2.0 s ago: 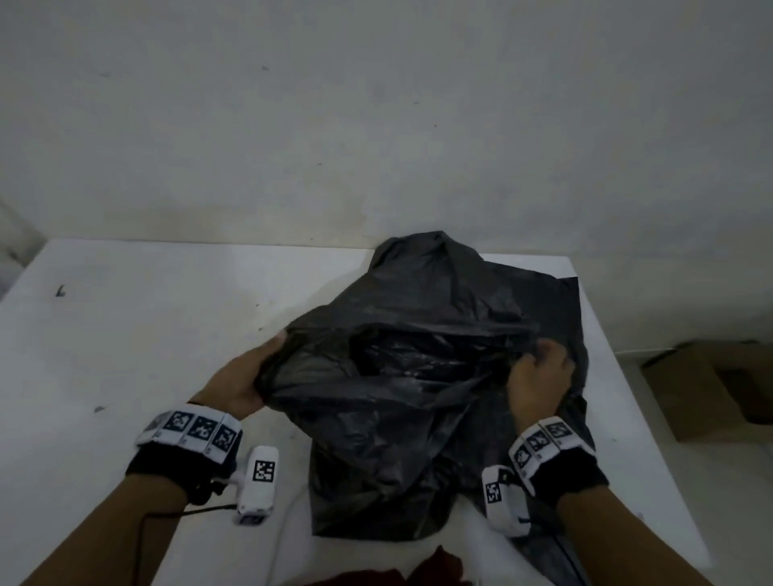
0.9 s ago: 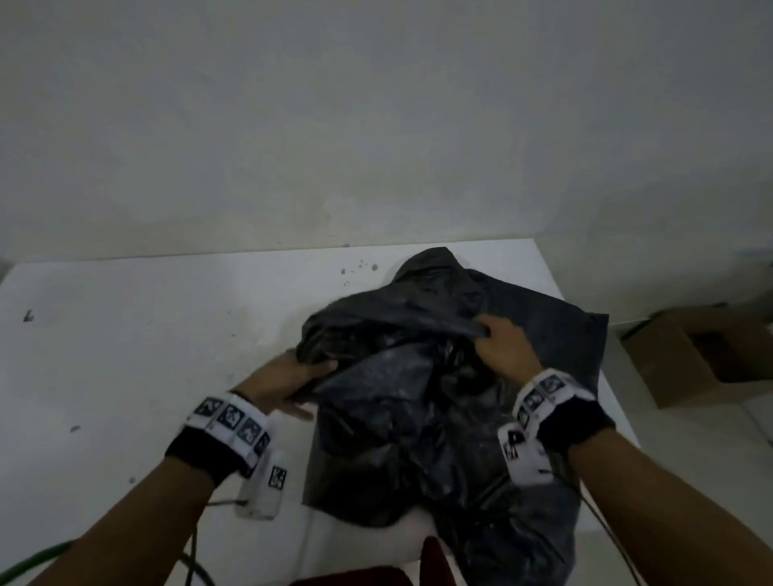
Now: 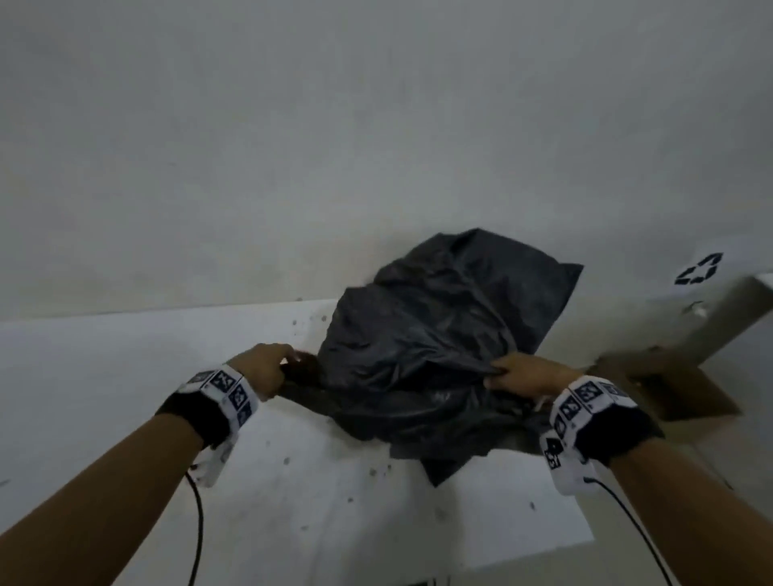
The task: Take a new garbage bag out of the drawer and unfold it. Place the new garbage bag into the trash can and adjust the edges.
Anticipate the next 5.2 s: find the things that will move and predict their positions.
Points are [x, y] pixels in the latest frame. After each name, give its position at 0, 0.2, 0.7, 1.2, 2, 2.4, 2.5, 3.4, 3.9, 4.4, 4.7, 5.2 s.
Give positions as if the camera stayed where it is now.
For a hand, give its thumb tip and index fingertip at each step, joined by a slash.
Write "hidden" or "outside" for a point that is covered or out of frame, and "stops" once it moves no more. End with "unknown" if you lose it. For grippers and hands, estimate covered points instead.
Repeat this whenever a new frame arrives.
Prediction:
black plastic garbage bag: [435, 348] [421, 372] [415, 376] [434, 398] [413, 411] [414, 411] [415, 402] [566, 407] [599, 359] [602, 334] [606, 297] [615, 359]
left hand: [273, 378]/[288, 366] [292, 372]/[301, 384] [320, 330]/[339, 338] [294, 317]/[356, 325] [311, 349]/[314, 368] [279, 350]/[336, 352] [259, 340]/[324, 323] [465, 260]/[515, 262] [509, 262]/[534, 268] [567, 260]/[578, 274] [542, 268]/[549, 272] [578, 376]/[553, 374]
right hand: [485, 383]/[498, 394] [481, 370]/[494, 390] [508, 309]/[481, 331] [560, 310]/[497, 337] [519, 333]/[467, 336] [516, 319]/[455, 330] [534, 319]/[470, 318] [750, 353]/[665, 361] [722, 296]/[661, 316] [635, 264]/[612, 283] [668, 223]/[620, 243] [626, 303]/[622, 321]

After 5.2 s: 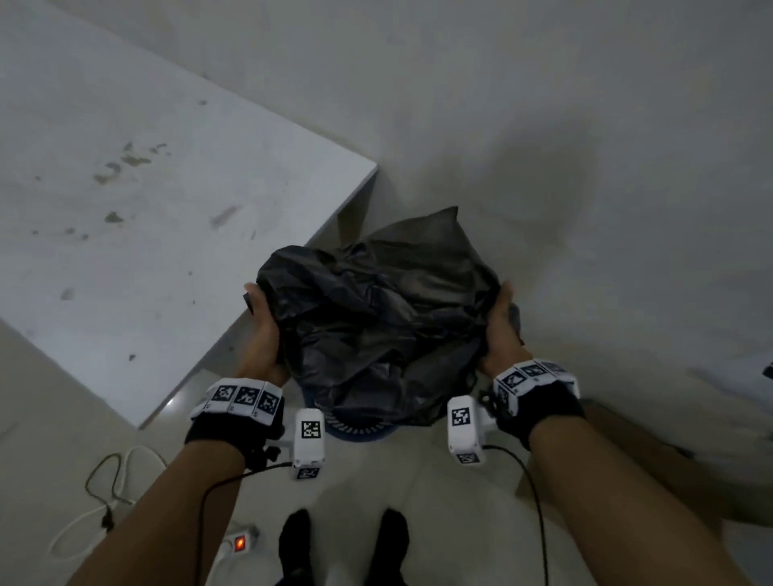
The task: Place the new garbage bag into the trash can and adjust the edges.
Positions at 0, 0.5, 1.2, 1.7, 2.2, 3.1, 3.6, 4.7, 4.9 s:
black plastic garbage bag: [384, 324] [330, 386] [366, 382] [339, 388] [320, 412] [374, 402] [387, 393] [396, 398] [391, 403]
left hand: [251, 275]/[298, 281] [281, 353]/[300, 356] [360, 369]/[356, 360] [322, 366]/[309, 357] [329, 403]/[323, 376] [381, 385]/[377, 377] [390, 374]/[385, 372] [350, 388]/[359, 365] [349, 400]/[355, 378]
right hand: [504, 281]/[467, 297] [366, 329]/[343, 354] [396, 351]/[412, 339] [371, 371]/[373, 364] [362, 419]/[367, 400] [372, 403]/[378, 375] [389, 394]/[395, 373] [471, 405]/[473, 400] [455, 406]/[458, 404]

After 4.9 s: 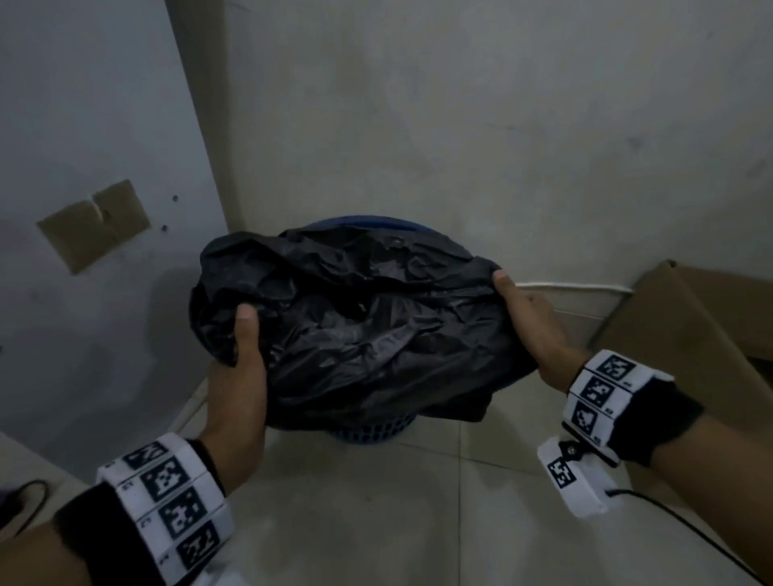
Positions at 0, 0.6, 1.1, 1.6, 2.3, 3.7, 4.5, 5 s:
black plastic garbage bag: [360, 324] [361, 306] [349, 304] [273, 298] [321, 298] [313, 273] [325, 265] [323, 263]
left hand: [247, 306]/[264, 307] [268, 310]/[235, 298] [254, 257]/[229, 230] [384, 332]/[354, 336] [335, 373]/[316, 345] [329, 347]/[305, 327] [332, 315]/[315, 277] [290, 291]/[273, 322]
right hand: [495, 262]/[487, 302] [503, 278]/[491, 296] [466, 266]/[471, 276] [384, 289]/[394, 298] [435, 268]/[442, 279] [419, 301]/[413, 300] [435, 273]/[427, 275] [432, 287]/[424, 286]

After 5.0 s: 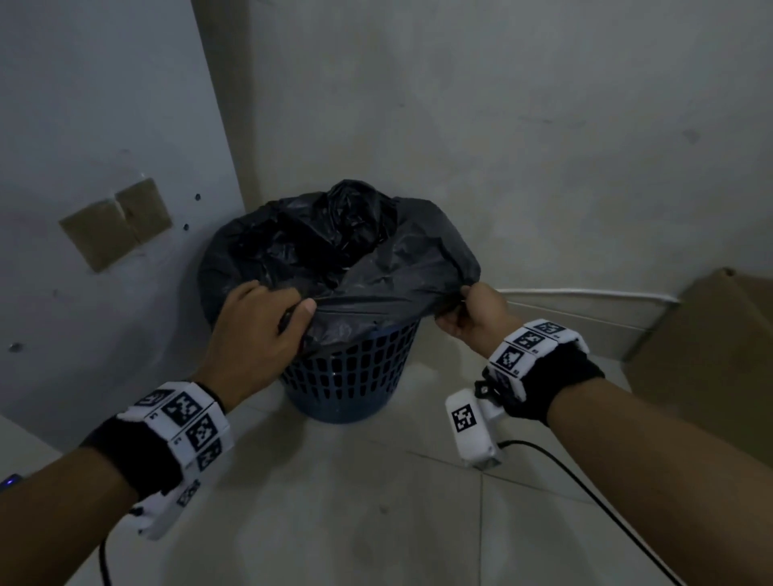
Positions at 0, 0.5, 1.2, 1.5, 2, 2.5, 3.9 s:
black plastic garbage bag: [342, 266] [342, 260] [331, 270] [321, 275] [348, 299] [339, 298] [320, 280]
left hand: [307, 295]/[289, 327] [361, 337]/[350, 334] [333, 366]/[308, 356] [370, 339]/[347, 325] [289, 297]/[292, 304] [316, 320]/[285, 352] [293, 340]/[298, 349]
right hand: [457, 292]/[449, 292] [479, 270]/[473, 257] [459, 281]/[455, 291] [447, 318]/[441, 324] [456, 289]/[438, 297] [458, 315]/[446, 316] [438, 278]/[409, 315]

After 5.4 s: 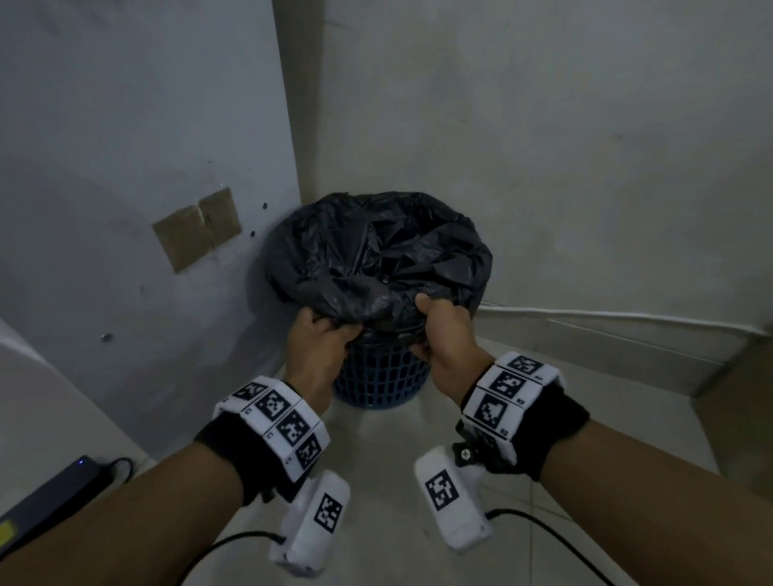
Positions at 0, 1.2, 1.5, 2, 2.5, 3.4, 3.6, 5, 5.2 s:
left hand: [361, 320]/[341, 302] [365, 300]/[372, 305] [369, 301]/[371, 303] [339, 283]/[351, 282] [388, 329]/[378, 312] [370, 297]/[376, 303] [366, 295]/[372, 300] [347, 292]/[345, 291] [342, 286]/[350, 294]
right hand: [418, 301]/[422, 304] [442, 288]/[433, 316] [440, 292]/[436, 292] [422, 298]/[418, 290] [419, 302]/[424, 292] [396, 303]/[414, 310] [400, 309]/[404, 313] [412, 269]/[401, 291] [405, 290]/[404, 292]

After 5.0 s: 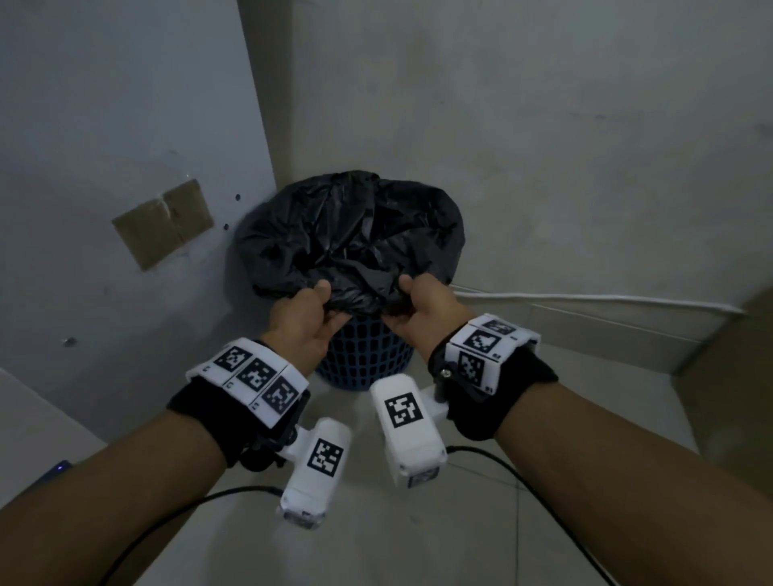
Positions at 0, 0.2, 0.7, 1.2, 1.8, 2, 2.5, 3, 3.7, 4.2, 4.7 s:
left hand: [326, 285]/[325, 284] [320, 279]/[329, 287] [366, 310]/[367, 309] [338, 297]/[355, 299] [321, 282]/[328, 283] [321, 287]/[326, 285] [324, 295]/[333, 294] [326, 292]/[330, 294] [331, 291]/[329, 298] [271, 266]/[292, 270] [338, 289]/[345, 301]
right hand: [391, 259]/[381, 282] [385, 281]/[385, 282] [391, 284]/[392, 291] [386, 285]/[393, 298] [399, 277]/[390, 298] [408, 294]/[402, 299] [426, 296]/[413, 300] [398, 285]/[395, 279] [406, 283]/[403, 272] [359, 298]/[365, 297] [357, 303]/[359, 313]

